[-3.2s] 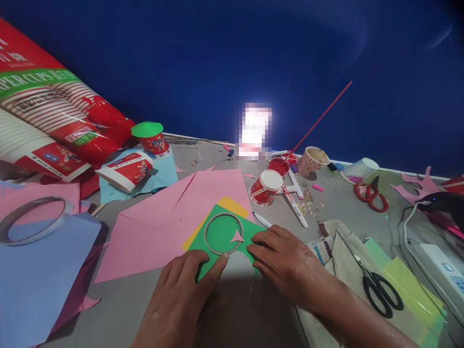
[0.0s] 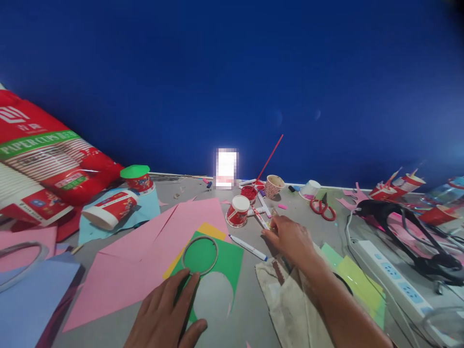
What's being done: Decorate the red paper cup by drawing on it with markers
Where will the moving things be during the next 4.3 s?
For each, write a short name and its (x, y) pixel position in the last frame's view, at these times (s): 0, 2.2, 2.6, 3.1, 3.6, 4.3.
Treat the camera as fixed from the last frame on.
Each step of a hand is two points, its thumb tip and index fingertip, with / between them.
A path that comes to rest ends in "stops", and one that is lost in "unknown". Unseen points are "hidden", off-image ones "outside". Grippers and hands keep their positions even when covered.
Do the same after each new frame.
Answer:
white marker with pink tip: (262, 221) (262, 221) (262, 221) (262, 221) (262, 220) (247, 235)
right hand: (268, 229)/(273, 229) (231, 267)/(215, 260) (231, 268)/(215, 261) (230, 269)/(215, 261) (264, 225)/(273, 229) (248, 233)/(246, 232)

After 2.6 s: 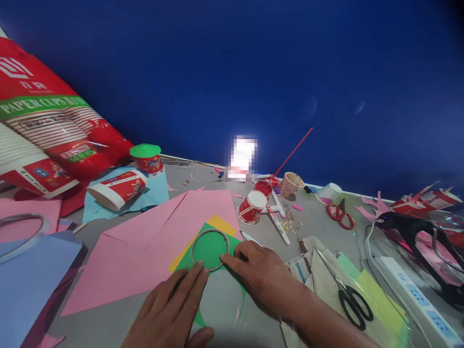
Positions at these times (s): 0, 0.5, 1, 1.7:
white marker with pink tip: (279, 227) (279, 227) (278, 220) (270, 240)
right hand: (239, 266)/(223, 257) (238, 267)/(223, 257) (278, 225)/(287, 230) (268, 236)/(264, 233)

